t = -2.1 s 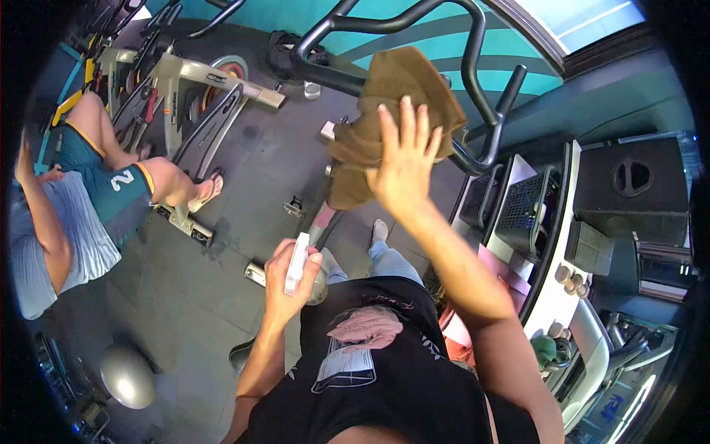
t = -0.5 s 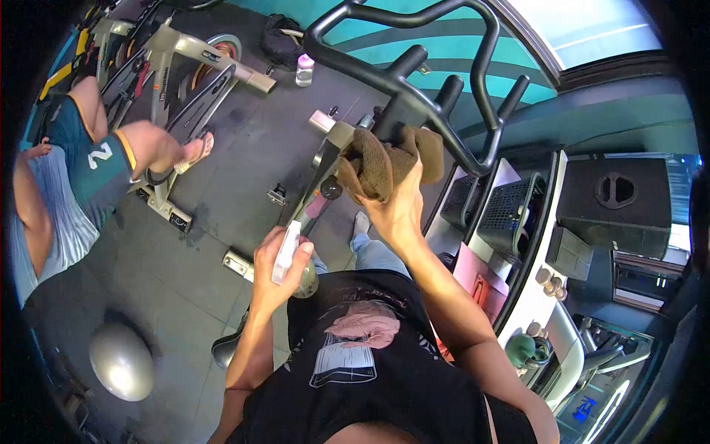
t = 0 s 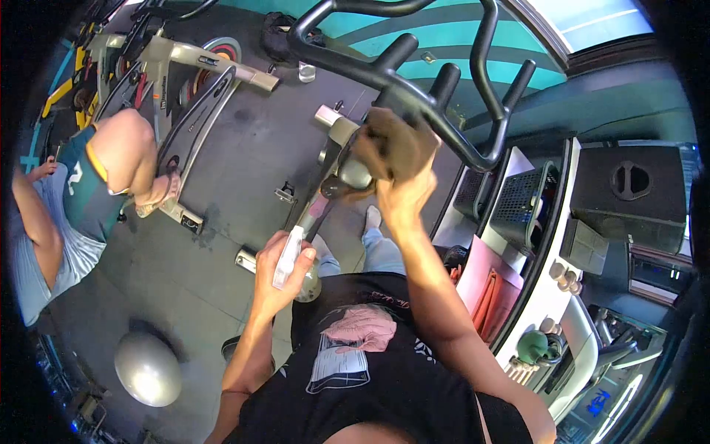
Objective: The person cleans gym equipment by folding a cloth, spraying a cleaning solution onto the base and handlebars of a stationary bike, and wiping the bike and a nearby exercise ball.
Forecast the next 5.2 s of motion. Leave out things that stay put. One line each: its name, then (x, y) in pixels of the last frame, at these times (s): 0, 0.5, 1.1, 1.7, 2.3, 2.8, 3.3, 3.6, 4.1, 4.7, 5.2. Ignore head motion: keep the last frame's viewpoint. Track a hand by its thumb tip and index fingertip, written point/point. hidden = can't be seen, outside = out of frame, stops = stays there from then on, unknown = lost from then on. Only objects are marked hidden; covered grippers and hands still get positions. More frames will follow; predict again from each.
brown cloth: (393, 148) (382, 127) (541, 208) (440, 154) (537, 195) (543, 129) (405, 59) (420, 89) (423, 90) (414, 129) (384, 136)
clear spray bottle with white nozzle: (297, 270) (299, 283) (329, 281) (433, 246) (420, 212) (401, 210) (389, 239) (351, 270) (306, 251) (276, 246) (291, 253)
left hand: (313, 250)/(305, 248) (314, 266)/(305, 262) (343, 263)/(335, 261) (441, 226)/(427, 226) (425, 166)/(405, 175) (405, 146)/(387, 167) (406, 189)/(373, 196) (363, 238)/(349, 236) (322, 225)/(314, 228) (288, 224)/(287, 229) (304, 231)/(298, 233)
right hand: (375, 152)/(410, 125) (384, 137)/(397, 110) (512, 220)/(510, 203) (451, 174)/(453, 133) (542, 184)/(544, 169) (564, 119)/(550, 100) (380, 58)/(370, 30) (398, 132)/(394, 102) (399, 92)/(401, 86) (398, 133)/(392, 102) (359, 181)/(368, 147)

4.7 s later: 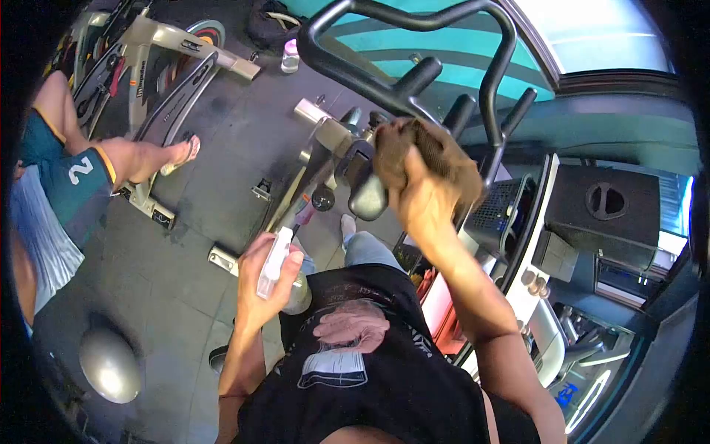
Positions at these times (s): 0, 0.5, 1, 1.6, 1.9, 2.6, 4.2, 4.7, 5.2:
brown cloth: (427, 159) (398, 164) (421, 113) (382, 169) (416, 130) (383, 264) (480, 164) (430, 234) (358, 156)
clear spray bottle with white nozzle: (284, 275) (300, 281) (308, 286) (297, 284) (289, 294) (279, 306) (394, 330) (399, 331) (381, 301)
left hand: (299, 254)/(292, 255) (315, 260)/(304, 259) (323, 263)/(311, 261) (306, 258)/(295, 258) (294, 266)/(286, 266) (276, 274)/(270, 275) (391, 313)/(375, 313) (398, 315)/(384, 314) (387, 283)/(378, 281)
right hand: (410, 160)/(410, 128) (368, 208)/(381, 173) (375, 128)/(392, 118) (354, 195)/(369, 166) (374, 163)/(398, 130) (407, 257)/(408, 239) (486, 198)/(488, 179) (437, 244)/(438, 233) (363, 141)/(350, 124)

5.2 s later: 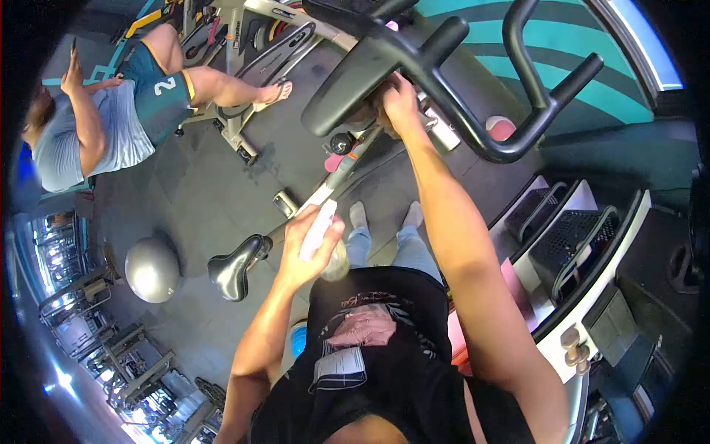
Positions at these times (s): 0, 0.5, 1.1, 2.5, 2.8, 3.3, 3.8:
brown cloth: (383, 109) (443, 180) (378, 111) (367, 169) (389, 115) (359, 158) (364, 180)
clear spray bottle with white nozzle: (326, 244) (356, 166) (320, 201) (277, 225) (279, 230) (268, 231) (269, 227)
left hand: (340, 226)/(335, 222) (372, 143)/(361, 149) (335, 187)/(328, 191) (280, 205)/(279, 207) (281, 212)/(281, 213) (276, 217)/(276, 217) (278, 220)/(278, 217)
right hand: (387, 93)/(379, 77) (473, 175)/(462, 164) (384, 77)/(377, 72) (395, 173)/(389, 161) (398, 103)/(402, 89) (338, 169)/(344, 151) (378, 188)/(386, 179)

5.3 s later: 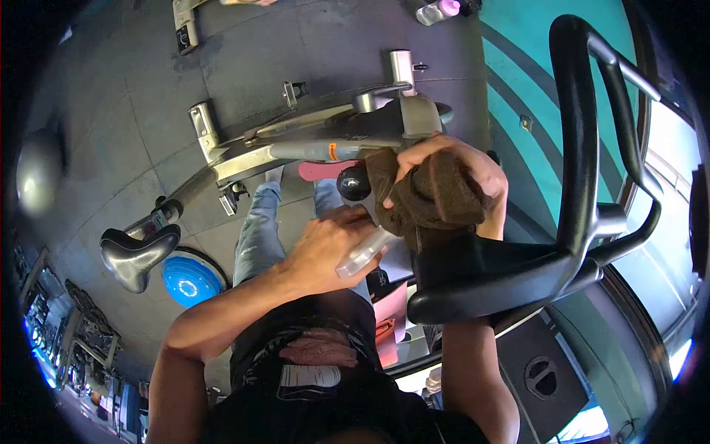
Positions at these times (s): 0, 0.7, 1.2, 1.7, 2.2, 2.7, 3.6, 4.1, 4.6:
brown cloth: (430, 194) (512, 168) (458, 196) (457, 183) (352, 216) (438, 216) (507, 162) (435, 188) (334, 179)
clear spray bottle with white nozzle: (366, 253) (388, 220) (301, 262) (291, 267) (244, 297) (234, 343) (275, 350) (254, 337) (252, 332)
left hand: (376, 253)/(375, 235) (395, 228)/(391, 213) (322, 264)/(316, 252) (315, 264)/(309, 257) (268, 308)/(261, 295) (252, 333)/(243, 317) (283, 335)/(270, 326) (260, 323)/(246, 309) (254, 316)/(242, 308)
right hand: (434, 168)/(427, 158) (505, 175)/(505, 167) (436, 163)/(436, 164) (461, 120)/(465, 107) (332, 222)/(360, 213) (463, 218)/(488, 199) (492, 155)/(509, 147) (409, 194)/(458, 187) (336, 178)/(352, 170)

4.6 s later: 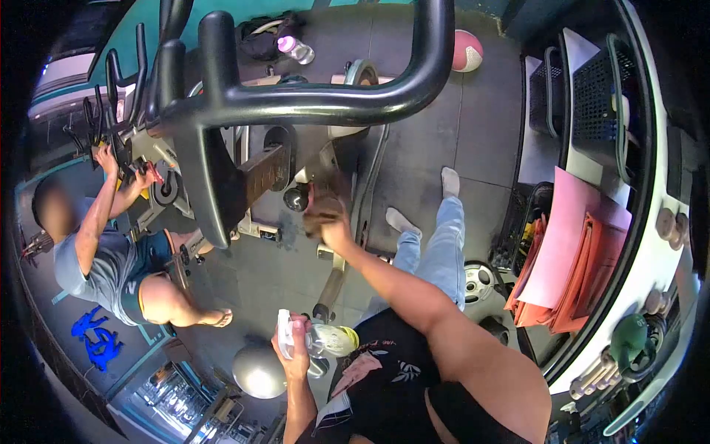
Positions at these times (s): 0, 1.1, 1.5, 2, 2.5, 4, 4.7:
brown cloth: (325, 203) (573, 158) (611, 90) outside outside outside (382, 81)
clear spray bottle with white nozzle: (322, 337) (327, 248) (426, 195) (401, 248) (365, 291) (350, 312) (307, 306)
left hand: (297, 321)/(304, 323) (312, 227)/(315, 230) (430, 64)/(409, 115) (388, 190)/(371, 195) (338, 272)/(339, 266) (352, 314)/(341, 311) (306, 319)/(299, 315)
right hand: (322, 202)/(328, 185) (572, 141)/(553, 124) (649, 75)/(620, 58) outside outside (429, 14)/outside (396, 152)/(398, 91)

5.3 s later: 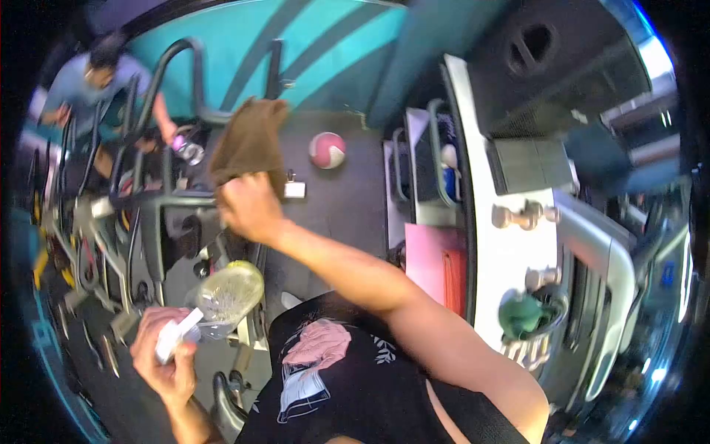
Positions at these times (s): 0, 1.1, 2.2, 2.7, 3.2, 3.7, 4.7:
brown cloth: (250, 144) (241, 150) (227, 201) (227, 195) (228, 185) stops
clear spray bottle with white nozzle: (216, 305) (511, 243) stops
grey cloth: hidden hidden hidden hidden (255, 403) (212, 418) hidden
left hand: (197, 336)/(179, 318) (337, 289)/(336, 284) (304, 384)/(293, 376) (273, 378)/(264, 363) (251, 404)/(251, 395) outside/(204, 427) outside
right hand: (225, 209)/(230, 198) (220, 198)/(229, 187) (211, 221)/(207, 199) (222, 184)/(234, 167) (228, 189)/(232, 181) (218, 192)/(226, 185) (217, 187)/(230, 180)

